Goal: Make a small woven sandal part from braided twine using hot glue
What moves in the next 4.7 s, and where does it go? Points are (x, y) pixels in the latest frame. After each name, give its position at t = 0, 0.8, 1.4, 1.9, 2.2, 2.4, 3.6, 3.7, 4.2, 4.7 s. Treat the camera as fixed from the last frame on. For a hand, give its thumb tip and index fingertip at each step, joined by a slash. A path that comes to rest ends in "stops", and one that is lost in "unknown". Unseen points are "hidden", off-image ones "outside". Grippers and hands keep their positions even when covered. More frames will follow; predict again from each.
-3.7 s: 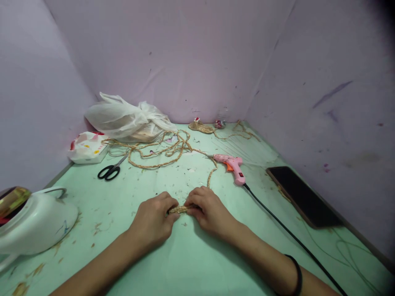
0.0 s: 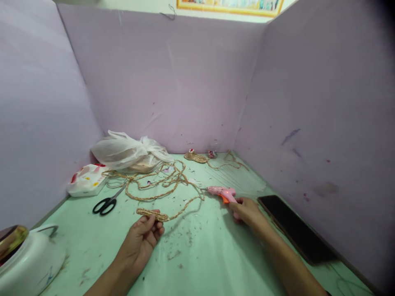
pink hot glue gun: (226, 195) (205, 209) (202, 211) (203, 210) (202, 210) (202, 210) (219, 184) stops
braided twine sandal sole: (152, 215) (151, 212) (152, 211) (153, 210) (152, 210) (153, 210) (156, 218) (157, 217) (158, 219) (163, 224)
left hand: (158, 217)/(155, 214) (158, 214)/(156, 211) (161, 215)/(159, 211) (160, 216)/(158, 211) (160, 214)/(158, 210) (160, 214)/(157, 210) (162, 219)/(161, 218) (162, 219)/(161, 218) (166, 220)/(162, 222) (170, 224)/(168, 226)
right hand: (230, 206)/(232, 209) (207, 228)/(200, 220) (203, 231)/(200, 229) (204, 229)/(201, 228) (204, 230)/(203, 230) (203, 230)/(203, 230) (217, 196)/(219, 196) (204, 211)/(206, 214) (181, 221)/(186, 220) (176, 223)/(180, 219)

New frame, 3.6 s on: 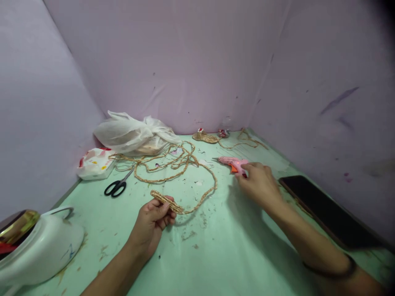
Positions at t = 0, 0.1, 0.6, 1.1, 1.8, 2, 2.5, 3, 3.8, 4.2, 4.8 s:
pink hot glue gun: (236, 164) (237, 167) (237, 167) (237, 167) (237, 167) (237, 167) (237, 167) (237, 167) (235, 165) (238, 156) (217, 201)
braided twine sandal sole: (166, 201) (167, 200) (168, 203) (174, 207) (178, 209) (178, 209) (188, 205) (185, 199) (176, 197) stops
left hand: (172, 203)/(171, 201) (172, 202)/(171, 201) (176, 203)/(173, 205) (182, 208)/(179, 209) (186, 210)/(183, 212) (186, 211)/(184, 214) (189, 214)/(184, 206) (191, 215)/(189, 209) (181, 209)/(177, 209) (180, 207)/(178, 209) (179, 209)/(177, 205)
right hand: (232, 177)/(234, 177) (219, 194)/(220, 196) (194, 205)/(198, 203) (188, 207)/(192, 202) (182, 207)/(186, 204) (181, 209)/(187, 204) (186, 208)/(193, 206) (189, 205)/(194, 205) (238, 182)/(242, 185) (232, 164)/(236, 167) (221, 213)/(214, 215)

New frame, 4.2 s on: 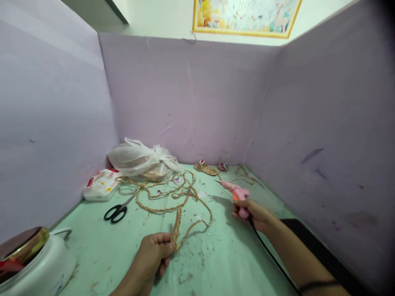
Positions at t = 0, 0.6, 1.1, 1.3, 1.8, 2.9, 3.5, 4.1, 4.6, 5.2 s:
pink hot glue gun: (237, 193) (219, 236) (217, 240) (216, 240) (216, 240) (218, 237) (219, 234) (221, 231) (223, 228) (226, 225)
right hand: (232, 199)/(236, 203) (222, 251)/(214, 253) (220, 254)/(218, 262) (219, 254)/(218, 263) (219, 254)/(219, 261) (220, 251)/(218, 257) (220, 248)/(219, 253) (222, 242)/(223, 252) (223, 241)/(223, 249) (225, 237)/(224, 245)

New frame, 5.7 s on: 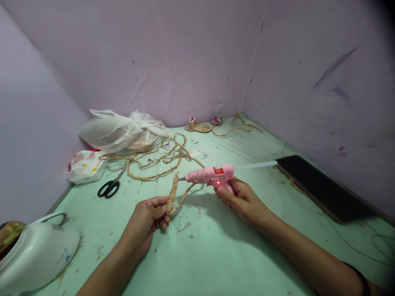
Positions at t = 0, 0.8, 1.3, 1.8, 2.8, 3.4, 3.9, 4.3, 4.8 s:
pink hot glue gun: (217, 176) (219, 174) (221, 171) (232, 152) (231, 155) stops
braided twine sandal sole: (173, 194) (173, 195) (174, 195) (174, 202) (179, 207) stops
left hand: (172, 207)/(174, 202) (173, 208)/(173, 202) (172, 209)/(173, 201) (172, 215)/(172, 211) (174, 221)/(178, 219) (177, 220)/(177, 214) (174, 219)/(175, 215) (173, 219)/(176, 217) (179, 211)/(173, 202)
right hand: (217, 187)/(217, 193) (217, 185)/(219, 191) (219, 182)/(219, 190) (230, 152)/(240, 161) (181, 213)/(194, 213) (181, 214)/(195, 214) (189, 208)/(195, 208) (190, 204)/(189, 186) (192, 207)/(184, 199)

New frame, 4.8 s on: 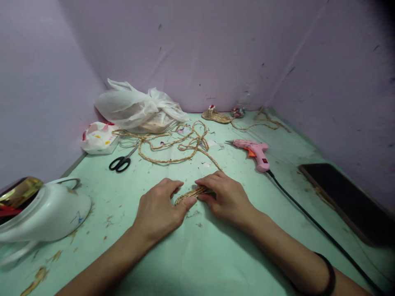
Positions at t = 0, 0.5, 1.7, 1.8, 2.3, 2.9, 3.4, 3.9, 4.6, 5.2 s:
braided twine sandal sole: (191, 195) (194, 194) (190, 200) (190, 199) (191, 200) (194, 197) (202, 198) (203, 197) (204, 197) (202, 200)
left hand: (191, 197)/(184, 187) (187, 200)/(190, 197) (191, 207)/(196, 201) (188, 209)/(193, 199) (184, 205)/(183, 205) (193, 200)/(195, 204) stops
right hand: (202, 196)/(196, 186) (210, 194)/(211, 192) (199, 201)/(194, 200) (199, 201)/(195, 200) (201, 200)/(199, 203) (204, 199)/(198, 201) (222, 197)/(216, 186) (223, 201)/(219, 195) (218, 196)/(219, 198) (216, 200)/(213, 208)

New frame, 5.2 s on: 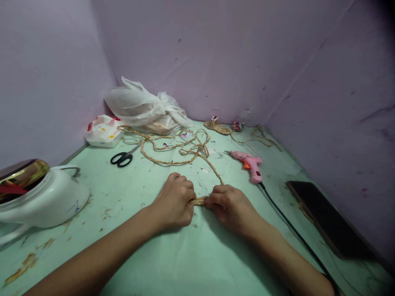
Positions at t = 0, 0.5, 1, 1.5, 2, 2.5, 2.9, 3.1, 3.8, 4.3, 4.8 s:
braided twine sandal sole: (199, 201) (195, 200) (191, 200) (186, 201) (188, 200) (188, 200) (185, 200) (189, 200) (197, 201) (194, 202) (193, 202)
left hand: (190, 202)/(194, 208) (192, 202)/(193, 207) (191, 203)/(191, 204) (183, 205)/(185, 203) (182, 200)/(184, 202) (184, 199)/(186, 200) (184, 202)/(187, 198) (188, 203)/(192, 200) (189, 203)/(193, 204) stops
right hand: (212, 203)/(208, 211) (203, 202)/(202, 208) (196, 201)/(190, 203) (198, 202)/(190, 203) (197, 202)/(189, 205) (196, 203)/(192, 211) (197, 205)/(194, 209) (197, 205)/(192, 204) (208, 205)/(202, 202) (202, 206)/(195, 203) (201, 206)/(197, 204)

